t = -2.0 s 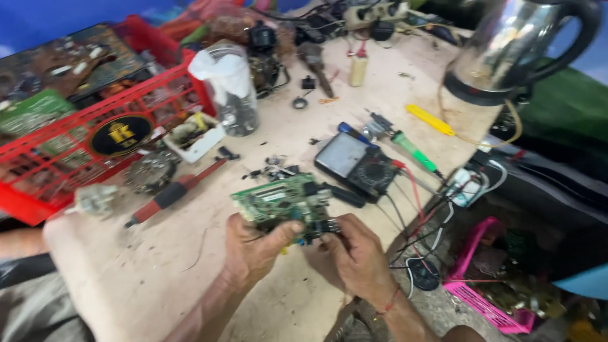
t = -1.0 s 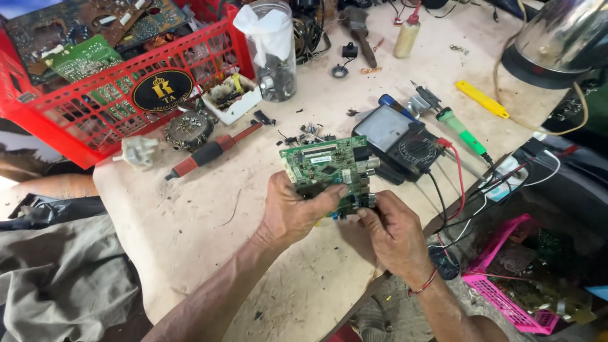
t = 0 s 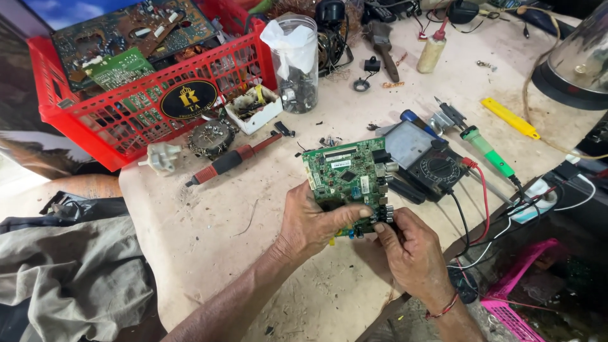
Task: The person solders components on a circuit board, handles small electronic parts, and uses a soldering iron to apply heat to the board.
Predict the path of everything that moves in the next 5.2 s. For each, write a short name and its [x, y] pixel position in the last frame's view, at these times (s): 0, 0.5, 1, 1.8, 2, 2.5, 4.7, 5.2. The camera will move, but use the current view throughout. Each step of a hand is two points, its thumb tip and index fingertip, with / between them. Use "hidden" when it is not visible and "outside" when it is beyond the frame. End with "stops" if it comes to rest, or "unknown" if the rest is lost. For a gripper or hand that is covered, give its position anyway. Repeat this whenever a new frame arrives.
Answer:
green circuit board: [348, 182] [353, 185] [361, 200] [363, 200] [363, 197] [354, 201] [273, 227] [278, 238]
green-handled soldering iron: [473, 136] [473, 136] [473, 136] [473, 136] [473, 136] [473, 136] hidden [384, 285]
left hand: [372, 210]/[356, 194] [367, 199]/[363, 195] [370, 214]/[363, 190] [368, 218]/[359, 210] [361, 220]/[348, 219] [353, 216]/[321, 174] [274, 248]/[279, 243] [270, 256]/[274, 254]
right hand: [380, 224]/[387, 239] [382, 224]/[397, 242] [377, 221]/[389, 239] [383, 221]/[399, 240] [387, 221]/[399, 239] [390, 229]/[393, 210] unknown

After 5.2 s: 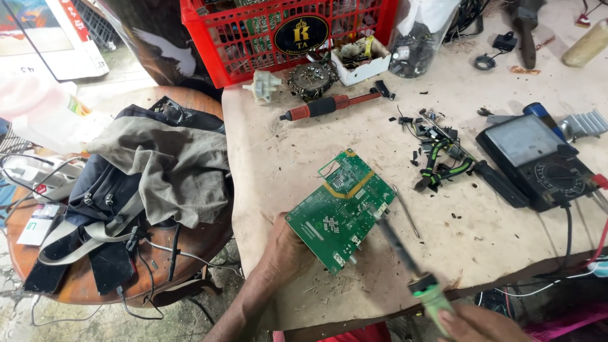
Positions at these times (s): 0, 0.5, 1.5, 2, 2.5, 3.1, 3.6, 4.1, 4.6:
green circuit board: [340, 209] [343, 211] [348, 170] [348, 172] stops
green-handled soldering iron: [427, 290] [405, 301] [396, 247] [389, 252] [383, 256] [385, 265] [382, 259] stops
left hand: [326, 223]/[333, 223] [328, 227]/[329, 229] [340, 184]/[332, 189] [340, 186]/[324, 198] [340, 188]/[325, 199] [341, 189]/[324, 200] [341, 192]/[324, 201] stops
right hand: [434, 310]/[436, 333] [419, 323]/[425, 340] [401, 289]/[406, 259] [394, 298]/[398, 266] [383, 300]/[386, 277] [389, 301]/[388, 285] [383, 305]/[387, 275] [378, 304]/[383, 275] [375, 309]/[381, 277]

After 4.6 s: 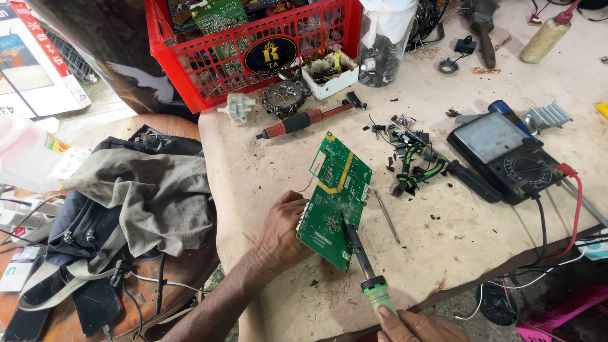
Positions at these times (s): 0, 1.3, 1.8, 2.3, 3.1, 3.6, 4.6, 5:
left hand: [329, 221]/[314, 230] [316, 217]/[307, 229] [322, 215]/[309, 226] [327, 216]/[308, 226] [313, 218]/[304, 228] stops
right hand: [379, 336]/[382, 302] outside/[374, 304] outside/[378, 304] [392, 300]/[388, 321] [380, 303]/[361, 325] [380, 296]/[368, 316] [395, 299]/[383, 318] [377, 300]/[374, 331]

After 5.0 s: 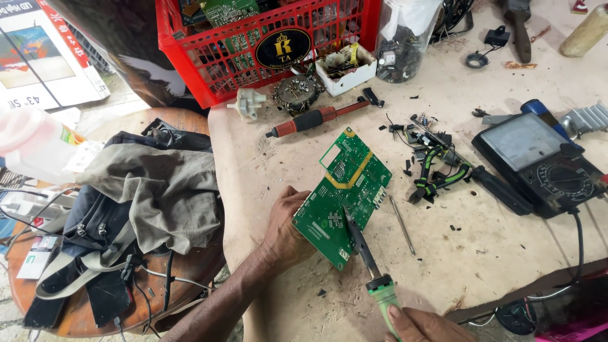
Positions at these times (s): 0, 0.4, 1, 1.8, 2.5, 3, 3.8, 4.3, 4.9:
right hand: [387, 302]/[383, 334] [388, 304]/[384, 336] [384, 308]/[384, 332] [380, 307]/[377, 334] [378, 331]/[381, 304] [378, 334]/[378, 306] [374, 310]/[378, 332] [377, 331]/[376, 298] [373, 326]/[376, 312]

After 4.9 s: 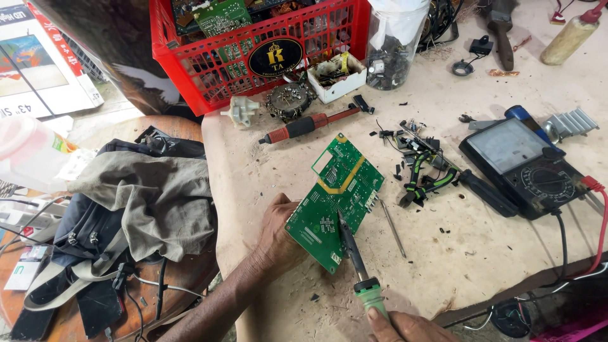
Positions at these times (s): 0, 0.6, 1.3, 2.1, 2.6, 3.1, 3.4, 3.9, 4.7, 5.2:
green circuit board: [334, 200] [337, 200] [337, 201] [338, 200] [351, 198] [381, 199] [384, 198] [384, 195] [374, 196] [378, 202]
green-handled soldering iron: [369, 291] [368, 294] [380, 294] [371, 294] [435, 195] [420, 166] [425, 164] [423, 159] [407, 158] [415, 162]
left hand: [312, 219]/[303, 231] [308, 225]/[304, 233] [318, 223]/[307, 233] [318, 222]/[307, 233] [349, 210]/[345, 215] [381, 220]/[352, 156] [383, 217]/[362, 161] [383, 214]/[360, 162] [366, 207]/[359, 167] [362, 213]/[358, 167]
right hand: [369, 329]/[372, 315] [369, 328]/[375, 318] [384, 309]/[383, 337] [380, 305]/[379, 338] [394, 269]/[420, 232] [408, 218]/[418, 194] [415, 214]/[428, 192] [414, 209]/[426, 188] [401, 211]/[409, 188] [414, 216]/[423, 194]

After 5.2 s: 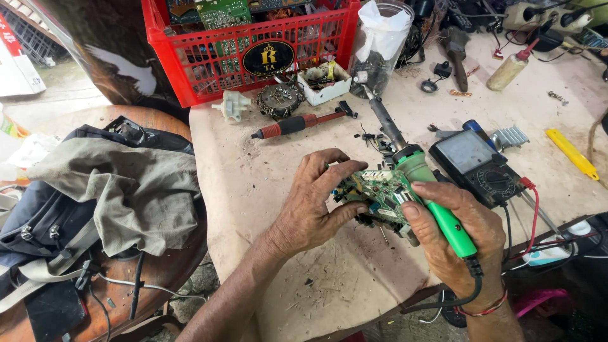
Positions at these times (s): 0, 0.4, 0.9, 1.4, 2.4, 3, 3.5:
green circuit board: [378, 198] [382, 206] [414, 227] [418, 235] [397, 194] [434, 213] [399, 204]
green-handled soldering iron: [411, 162] [423, 174] [485, 214] [481, 223] [531, 247] [495, 234] [466, 229]
left hand: [364, 207]/[360, 165] [373, 220]/[362, 180] [423, 243]/[414, 201] [421, 251]/[426, 213] [406, 238]/[368, 205] [394, 241]/[395, 223] [378, 235]/[382, 217]
right hand: [409, 211]/[418, 191] [421, 227]/[436, 207] [466, 258]/[485, 237] [471, 263]/[487, 250] [489, 291]/[507, 274] [455, 277]/[472, 268] [429, 276]/[443, 260]

